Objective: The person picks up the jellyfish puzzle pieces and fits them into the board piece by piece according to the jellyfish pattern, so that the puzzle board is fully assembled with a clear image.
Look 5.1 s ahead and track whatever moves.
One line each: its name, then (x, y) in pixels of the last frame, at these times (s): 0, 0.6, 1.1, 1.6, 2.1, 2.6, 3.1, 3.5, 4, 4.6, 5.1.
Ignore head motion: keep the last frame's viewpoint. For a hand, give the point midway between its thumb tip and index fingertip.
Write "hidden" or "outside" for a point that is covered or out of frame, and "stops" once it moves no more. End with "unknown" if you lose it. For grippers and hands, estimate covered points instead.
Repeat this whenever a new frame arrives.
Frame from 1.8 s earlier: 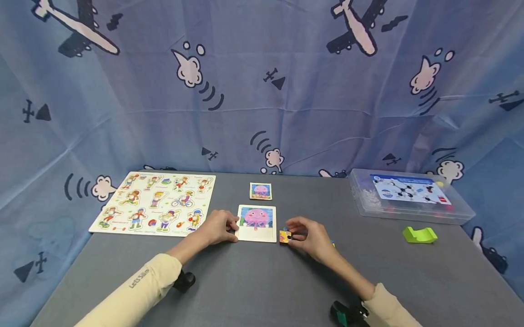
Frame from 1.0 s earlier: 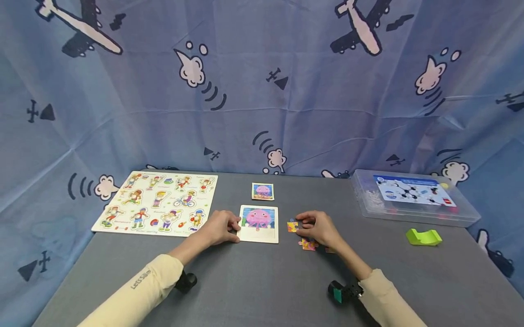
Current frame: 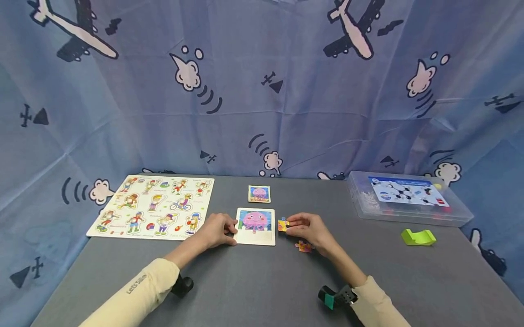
yellow-orange corner puzzle piece: (283, 225) (269, 229) (258, 231) (248, 232) (245, 235) stops
right hand: (296, 226) (282, 229) (271, 230) (261, 231) (257, 234) (255, 234) (255, 234) (256, 229) (254, 230) (273, 225) (299, 223)

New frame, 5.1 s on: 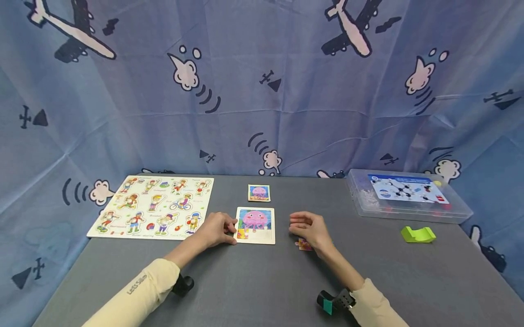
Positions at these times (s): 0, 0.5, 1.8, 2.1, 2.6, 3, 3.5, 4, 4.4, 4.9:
orange-pink edge puzzle piece: (304, 244) (304, 244) (297, 236) (291, 233) (277, 234) (265, 234) (258, 233) (254, 233) stops
right hand: (299, 222) (315, 227) (310, 232) (303, 230) (288, 229) (278, 229) (270, 229) (267, 230) stops

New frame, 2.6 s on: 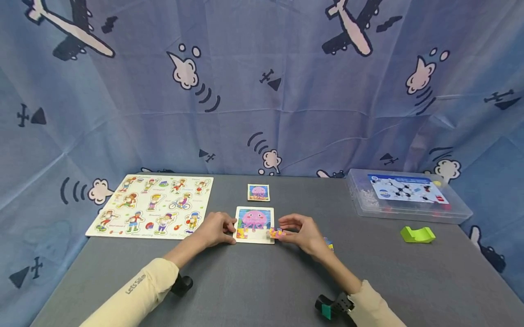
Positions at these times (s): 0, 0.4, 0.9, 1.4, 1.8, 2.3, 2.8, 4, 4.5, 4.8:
orange-pink edge puzzle piece: (277, 233) (265, 234) (257, 233) stops
right hand: (288, 229) (278, 229) (269, 228) (266, 230) (264, 230) (264, 229) (263, 229) (304, 221) (332, 225) (340, 232)

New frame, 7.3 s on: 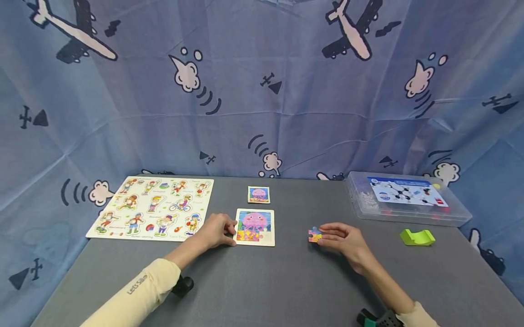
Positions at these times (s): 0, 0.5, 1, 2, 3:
blue, pink and yellow corner puzzle piece: (315, 235) (303, 233) (290, 232) (270, 232) (265, 235)
right hand: (328, 235) (316, 233) (304, 230) (283, 228) (277, 234)

